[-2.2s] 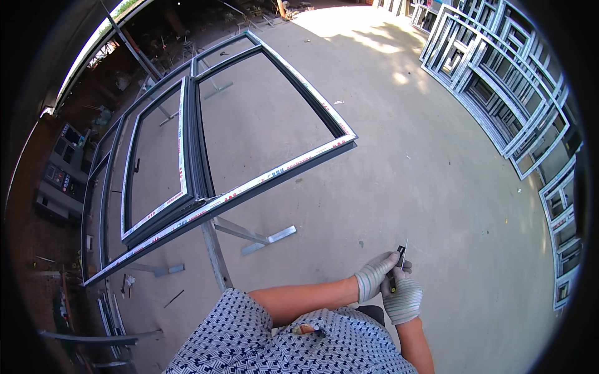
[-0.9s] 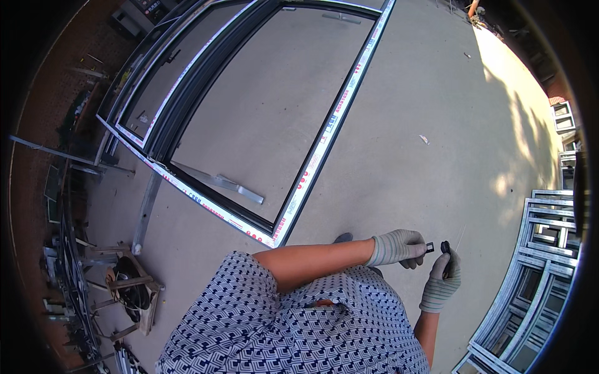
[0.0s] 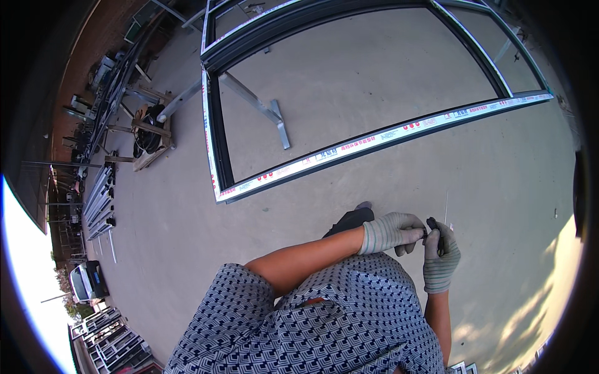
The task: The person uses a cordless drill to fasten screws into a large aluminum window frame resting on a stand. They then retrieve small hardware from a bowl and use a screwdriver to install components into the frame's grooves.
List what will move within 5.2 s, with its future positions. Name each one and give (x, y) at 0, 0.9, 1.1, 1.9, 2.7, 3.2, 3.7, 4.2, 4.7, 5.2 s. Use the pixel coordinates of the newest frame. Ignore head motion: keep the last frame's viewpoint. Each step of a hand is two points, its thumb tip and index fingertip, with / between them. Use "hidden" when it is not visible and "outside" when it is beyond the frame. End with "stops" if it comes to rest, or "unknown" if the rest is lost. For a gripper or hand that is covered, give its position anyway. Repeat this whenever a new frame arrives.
black and yellow screwdriver: (443, 238) (516, 126) (519, 113) (519, 95) (504, 74) (505, 72) (510, 74) (506, 81) (506, 78) (503, 82)
small black plastic clip: (432, 223) (504, 113) (511, 104) (511, 92) (498, 72) (502, 70) (504, 74) (499, 81) (502, 81) (497, 83)
small black plastic clip: (423, 233) hidden hidden (502, 92) hidden hidden (497, 66) (492, 69) (501, 87) (496, 92)
left hand: (422, 232)/(422, 237) (497, 112)/(501, 117) (507, 103)/(506, 111) (510, 90)/(505, 93) (497, 71)/(494, 74) (505, 70)/(500, 73) (492, 62)/(493, 64) (489, 68)/(490, 68) (495, 79)/(495, 79) (500, 86)/(493, 86)
right hand: (434, 233)/(433, 222) (509, 121)/(508, 115) (515, 111)/(512, 106) (516, 94)/(514, 94) (504, 73)/(498, 74) (506, 70)/(502, 76) (507, 76)/(502, 71) (503, 84)/(500, 81) (504, 81)/(502, 81) (501, 83)/(497, 84)

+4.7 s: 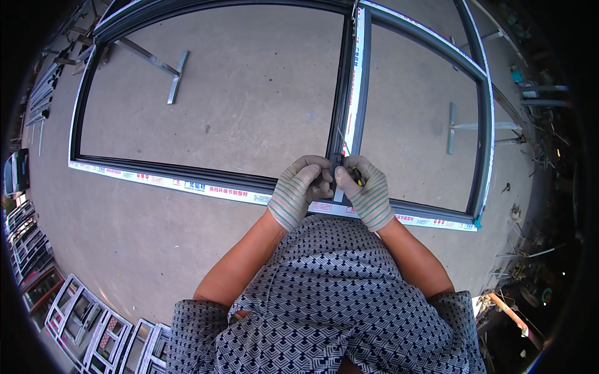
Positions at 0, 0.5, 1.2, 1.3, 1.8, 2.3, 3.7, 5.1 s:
black and yellow screwdriver: (354, 171) (352, 170) (366, 167) (365, 168) (361, 196) (358, 194) (355, 191) (327, 164)
small black plastic clip: (335, 172) (332, 166) (324, 186) (324, 186) (322, 180) (320, 178) (320, 177) (328, 173)
left hand: (315, 164)/(325, 162) (327, 174)/(322, 166) (326, 191)/(317, 186) (325, 191)/(318, 185) (322, 188)/(316, 183) (315, 185)/(312, 181) (312, 184)/(310, 182) (330, 187)/(323, 184)
right hand: (338, 173)/(340, 170) (341, 171)/(339, 166) (358, 168)/(352, 161) (358, 172)/(352, 161) (359, 200)/(352, 190) (356, 199)/(349, 189) (352, 195)/(345, 186) (328, 175)/(333, 161)

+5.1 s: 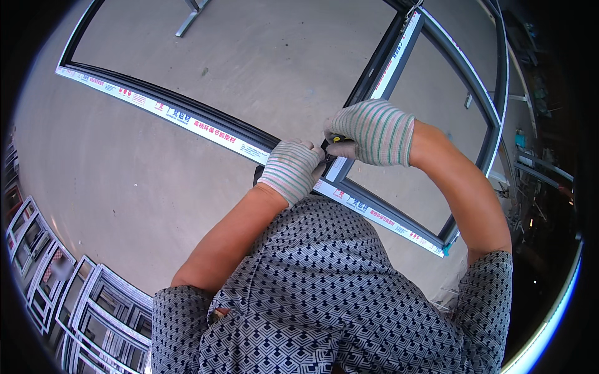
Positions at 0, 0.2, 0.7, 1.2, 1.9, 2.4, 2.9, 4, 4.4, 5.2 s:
black and yellow screwdriver: (335, 139) (312, 143) (300, 145) (311, 152) (311, 148) (306, 151) hidden (283, 134) (298, 145) (321, 149)
small black plastic clip: (326, 150) (322, 150) (314, 152) (305, 153) (310, 154) (310, 152) hidden hidden hidden hidden
left hand: (322, 165)/(316, 160) (310, 168)/(313, 156) (298, 171)/(300, 160) (301, 172)/(307, 163) (307, 172)/(307, 169) (314, 171)/(313, 165) (314, 161)/(314, 158) (314, 152)/(311, 142) stops
right hand: (333, 151)/(341, 139) (313, 151)/(319, 141) (298, 152)/(310, 142) (314, 155)/(315, 147) (310, 155)/(308, 147) (312, 156)/(316, 144) (302, 152)/(311, 136) (287, 138)/(306, 136) (305, 147)/(277, 139) (313, 139)/(298, 138)

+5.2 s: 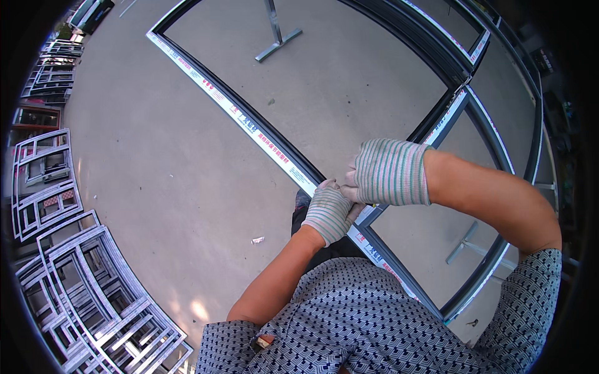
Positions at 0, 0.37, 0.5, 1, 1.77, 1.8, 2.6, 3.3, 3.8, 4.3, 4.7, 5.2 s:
black and yellow screwdriver: (372, 204) (351, 184) (345, 183) (351, 187) (359, 192) (359, 193) (364, 196) hidden hidden hidden (344, 180) (354, 198)
right hand: (368, 192)/(354, 187) (347, 193)/(365, 188) (349, 200)/(349, 180) (345, 187)/(362, 188) (347, 186)/(364, 182) (346, 182)/(365, 181) (355, 184)/(365, 180) (347, 182)/(365, 184) (352, 195)/(364, 190) (359, 198)/(359, 192) (351, 196)/(364, 196) (357, 203)/(352, 188)

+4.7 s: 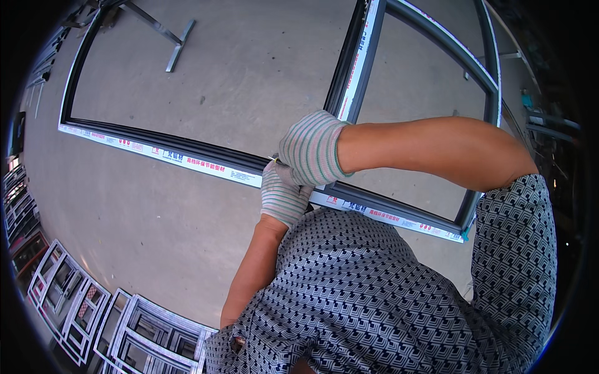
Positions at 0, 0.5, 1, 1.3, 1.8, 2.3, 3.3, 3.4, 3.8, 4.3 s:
black and yellow screwdriver: (279, 161) (300, 172) (320, 183) (310, 178) (293, 170) (325, 170) (335, 159) (335, 163) (334, 174) (330, 164)
left hand: (315, 179)/(310, 165) (312, 176)/(306, 159) (309, 183)/(306, 171) (310, 182)/(309, 165) (298, 175)/(296, 165) (331, 176)/(330, 167) (302, 147)/(311, 141) (303, 147)/(312, 141) (307, 152)/(316, 147) (305, 155)/(311, 149)
right hand: (294, 174)/(311, 164) (305, 177)/(293, 163) (304, 165)/(304, 156) (315, 181)/(307, 174) (301, 178)/(322, 172) (315, 159)/(342, 162) (327, 158)/(358, 174) (329, 155)/(357, 178) (333, 150)/(339, 183) (318, 160)/(324, 183)

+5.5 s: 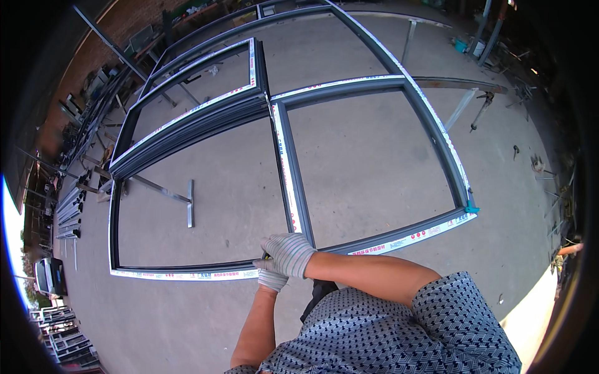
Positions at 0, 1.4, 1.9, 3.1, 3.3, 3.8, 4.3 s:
black and yellow screwdriver: (267, 256) (262, 255) (389, 244) (518, 207) (518, 181) (506, 144) (493, 122)
small black plastic clip: hidden hidden (353, 245) (513, 204) (513, 183) (508, 152) (495, 129)
left hand: (295, 262)/(290, 248) (261, 253)/(272, 241) (358, 249)/(358, 227) (514, 202)/(511, 209) (514, 182)/(511, 188) (509, 151)/(509, 164) (495, 123)/(499, 138)
right hand: (259, 263)/(272, 251) (253, 259)/(264, 257) (390, 258)/(384, 254) (516, 216)/(516, 211) (515, 189)/(517, 186) (509, 156)/(506, 149) (495, 130)/(494, 128)

